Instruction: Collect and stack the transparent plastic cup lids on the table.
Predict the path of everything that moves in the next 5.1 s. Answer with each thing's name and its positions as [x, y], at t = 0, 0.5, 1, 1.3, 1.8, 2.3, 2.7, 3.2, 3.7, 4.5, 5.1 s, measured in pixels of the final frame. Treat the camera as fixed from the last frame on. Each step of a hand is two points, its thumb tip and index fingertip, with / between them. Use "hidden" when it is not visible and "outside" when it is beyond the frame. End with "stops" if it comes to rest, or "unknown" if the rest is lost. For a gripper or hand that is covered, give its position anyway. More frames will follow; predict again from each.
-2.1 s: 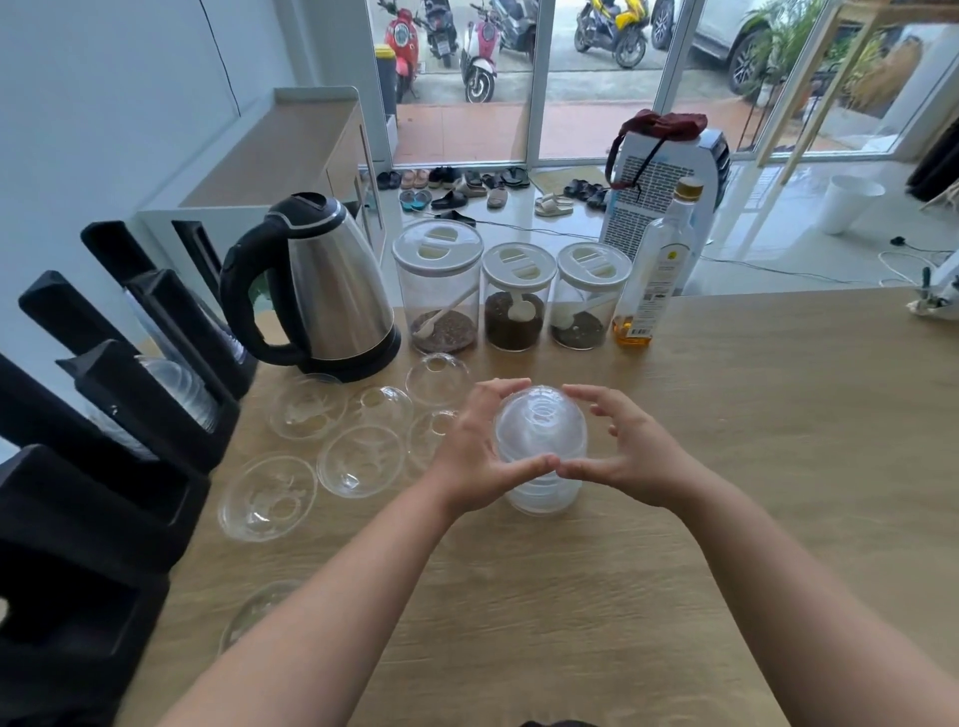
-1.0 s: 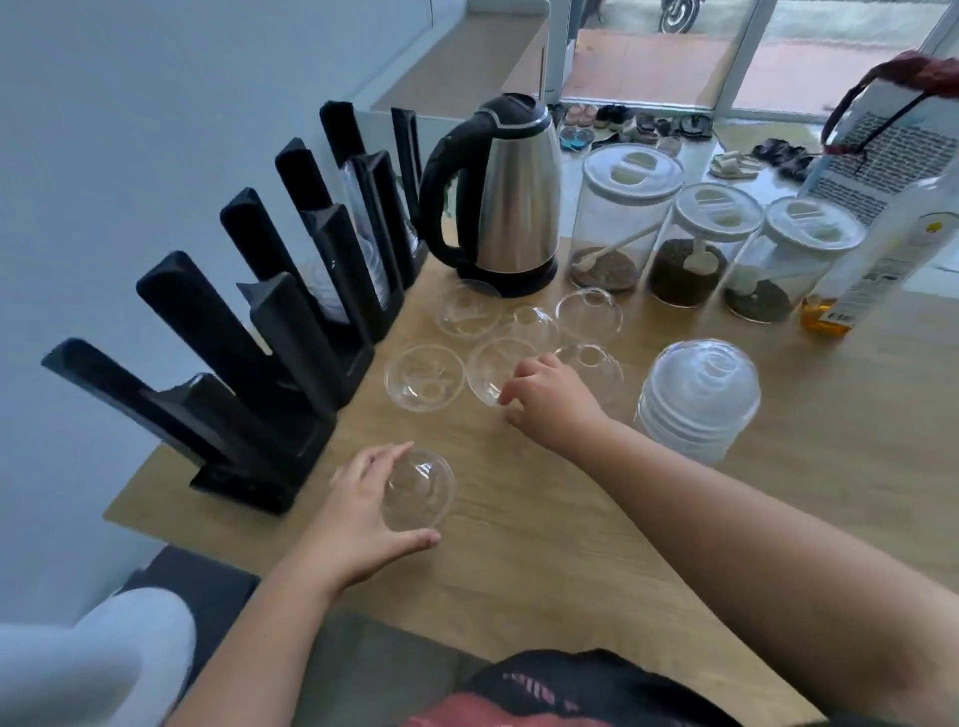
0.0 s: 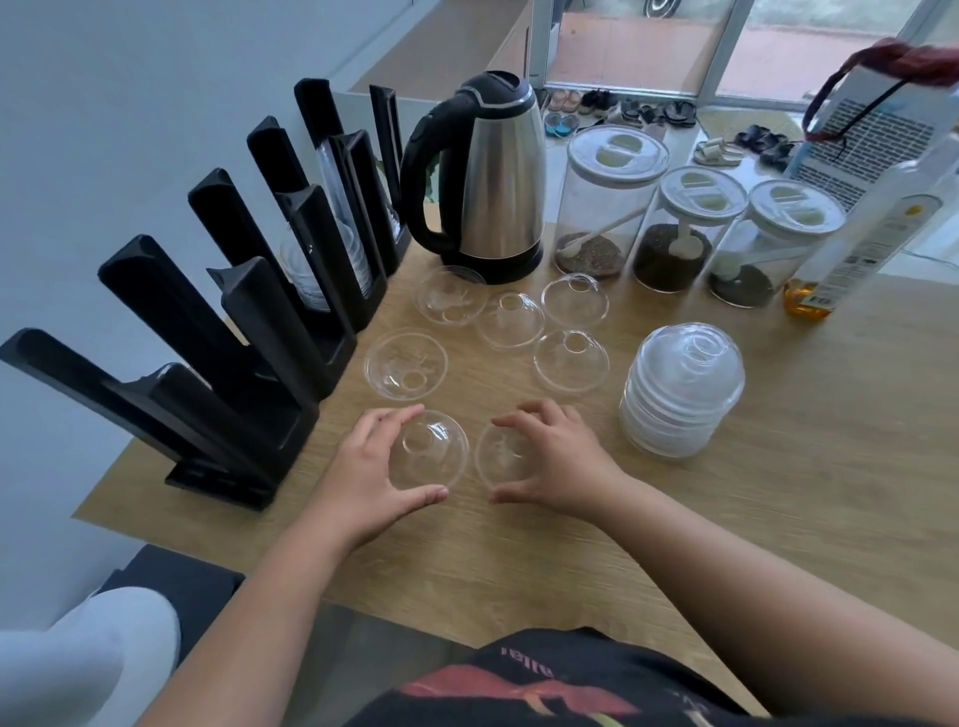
clear plastic dome lid: [427, 450] [498, 401] [625, 322] [712, 320] [703, 352] hidden hidden hidden hidden hidden hidden
clear plastic dome lid: [511, 454] [686, 317] [694, 356] hidden hidden hidden hidden hidden hidden hidden hidden
clear plastic dome lid: [406, 364] [406, 364] [406, 364] [406, 364] [406, 364] [410, 360] [411, 372] [437, 393] [455, 392] [669, 302] [711, 348]
clear plastic dome lid: [571, 361] [571, 361] [571, 361] [571, 361] [571, 361] [571, 361] [559, 365] [536, 389] [695, 313] [703, 353] hidden
left hand: [449, 491]/[422, 401] [513, 452]/[483, 352] [636, 375]/[611, 273] [722, 359]/[701, 264] [718, 372]/[695, 268] [440, 388]/[410, 320] [435, 385]/[423, 379] [398, 377]/[404, 384] [488, 420]/[441, 341] [690, 348]/[659, 242] [727, 399]/[707, 302]
right hand: [484, 495]/[493, 414] [652, 348]/[683, 263] [661, 382]/[711, 303] [687, 398]/[770, 290] [766, 354]/[839, 281] [556, 343]/[548, 303] [556, 386]/[544, 339] [525, 414]/[521, 351] [669, 339]/[687, 253] [674, 379]/[717, 299] [724, 404]/[785, 289]

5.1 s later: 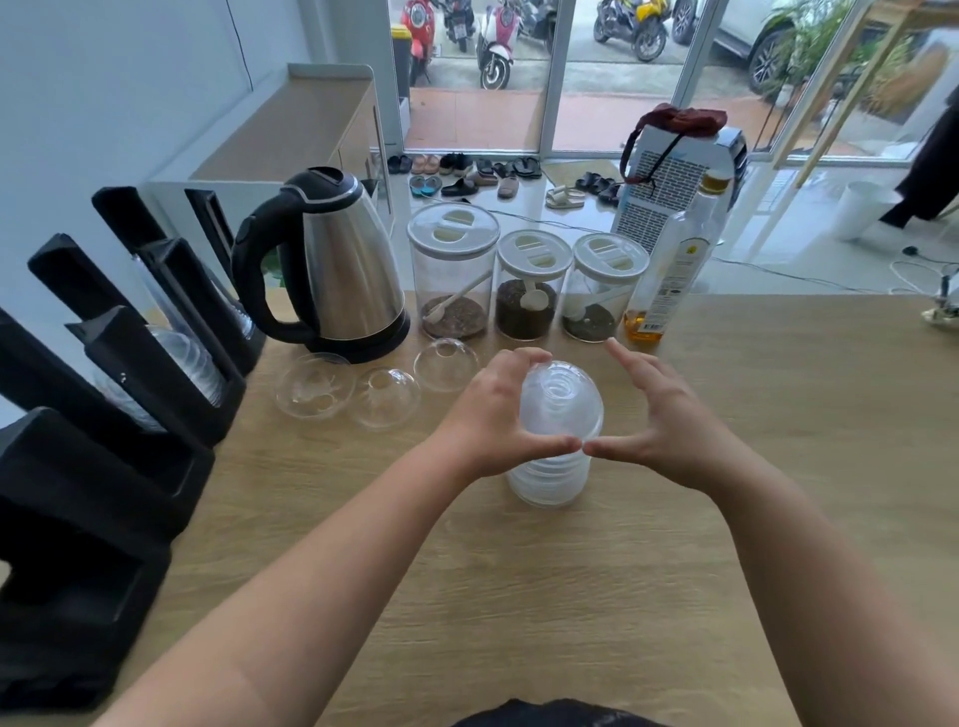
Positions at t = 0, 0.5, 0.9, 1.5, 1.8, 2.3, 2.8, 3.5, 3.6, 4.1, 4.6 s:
clear plastic dome lid: [315, 387] [315, 387] [315, 387] [277, 443] [290, 448] [316, 415] [455, 355] [553, 385] [554, 388] hidden hidden
clear plastic dome lid: [384, 397] [384, 397] [384, 397] [373, 405] [381, 425] [428, 355] [552, 388] hidden hidden hidden hidden
left hand: [581, 446]/[548, 357] [480, 370]/[455, 330] [322, 426]/[318, 415] [251, 459]/[242, 428] [331, 461]/[257, 420] [350, 426]/[279, 380] [480, 381]/[429, 310] [573, 421]/[543, 337] [574, 423]/[549, 340] [462, 385]/[452, 346] [468, 380]/[451, 366]
right hand: [580, 450]/[607, 335] [554, 403]/[568, 289] [395, 358]/[379, 313] [378, 426]/[359, 377] [382, 454]/[364, 398] [426, 392]/[416, 312] [541, 416]/[540, 329] [553, 445]/[573, 327] [553, 448]/[567, 342] [561, 444]/[570, 349] [563, 445]/[570, 350]

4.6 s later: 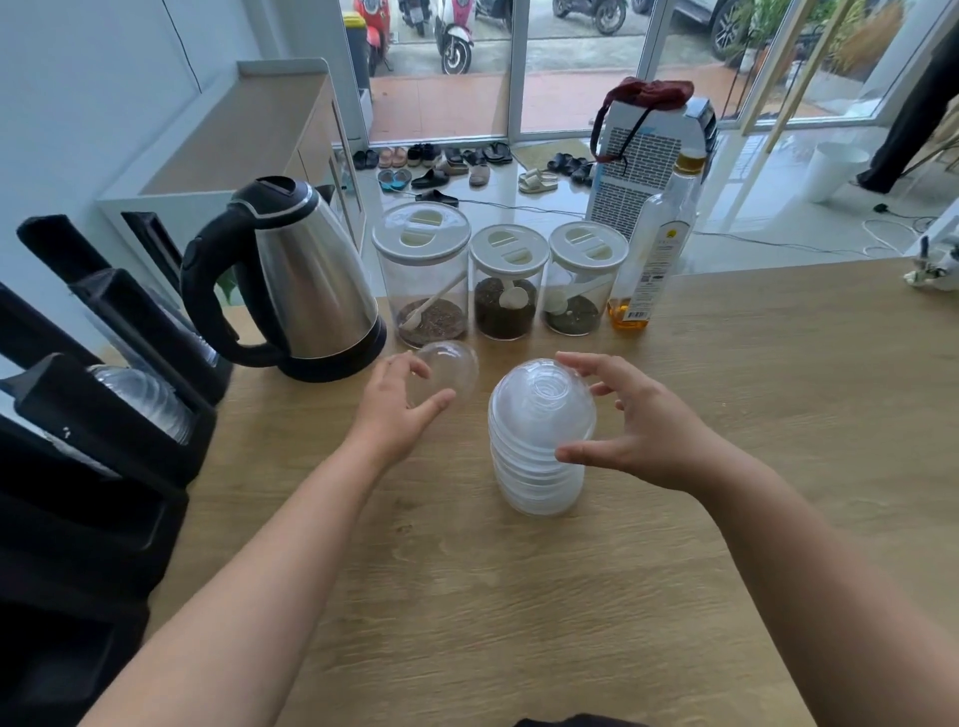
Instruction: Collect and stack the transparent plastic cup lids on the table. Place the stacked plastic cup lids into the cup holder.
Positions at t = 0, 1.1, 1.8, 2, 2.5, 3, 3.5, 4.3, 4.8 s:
stack of clear plastic dome lids: [539, 436] [538, 437] [563, 442] [565, 441] [564, 447] [568, 458] [568, 441] [473, 384] outside
clear plastic dome lid: [444, 372] [538, 401] hidden hidden hidden hidden hidden hidden hidden
left hand: [451, 392]/[432, 378] [490, 370]/[529, 373] [516, 394]/[570, 404] [521, 398]/[569, 406] [528, 404]/[568, 420] [524, 410]/[569, 426] [500, 382]/[554, 402] [325, 317]/[436, 345] outside
right hand: [555, 458]/[555, 355] [612, 380]/[590, 360] [607, 388]/[551, 414] [605, 382]/[556, 410] [600, 385]/[551, 412] [608, 391]/[542, 421] [611, 353]/[551, 393] [503, 251]/[483, 370] outside

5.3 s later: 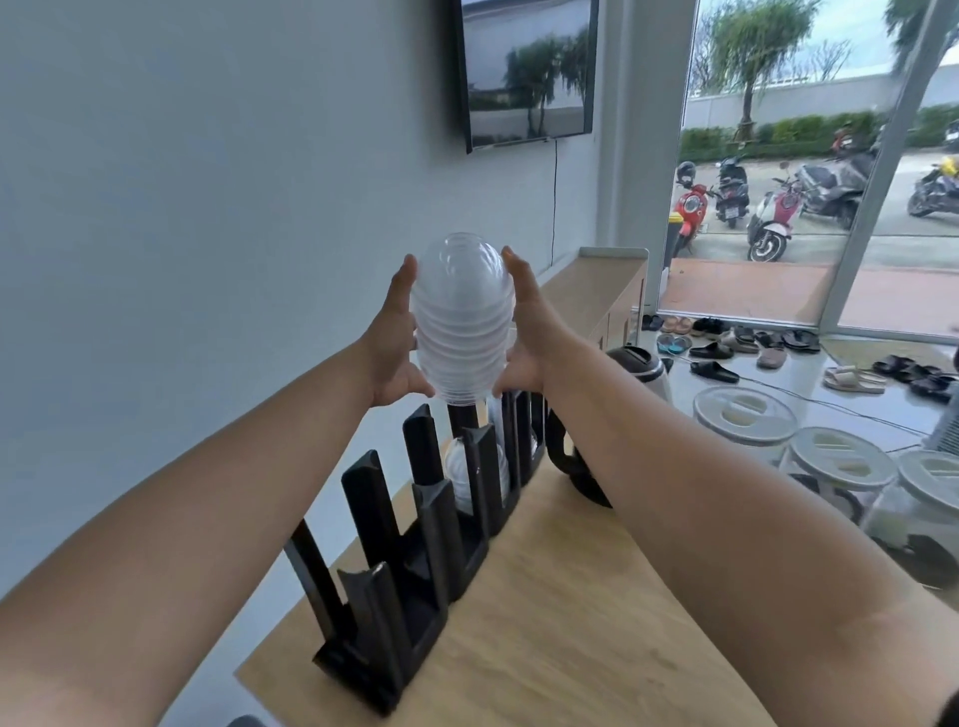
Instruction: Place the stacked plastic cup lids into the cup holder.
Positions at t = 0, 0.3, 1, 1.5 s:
stack of clear plastic dome lids: [463, 318] [462, 343] [459, 361] [460, 380]
left hand: [409, 264]/[460, 304] [429, 284]/[462, 334] [440, 299]/[470, 349] [434, 326]/[462, 352]
right hand: [500, 250]/[443, 306] [504, 295]/[439, 331] [489, 329]/[464, 371] [470, 337]/[498, 377]

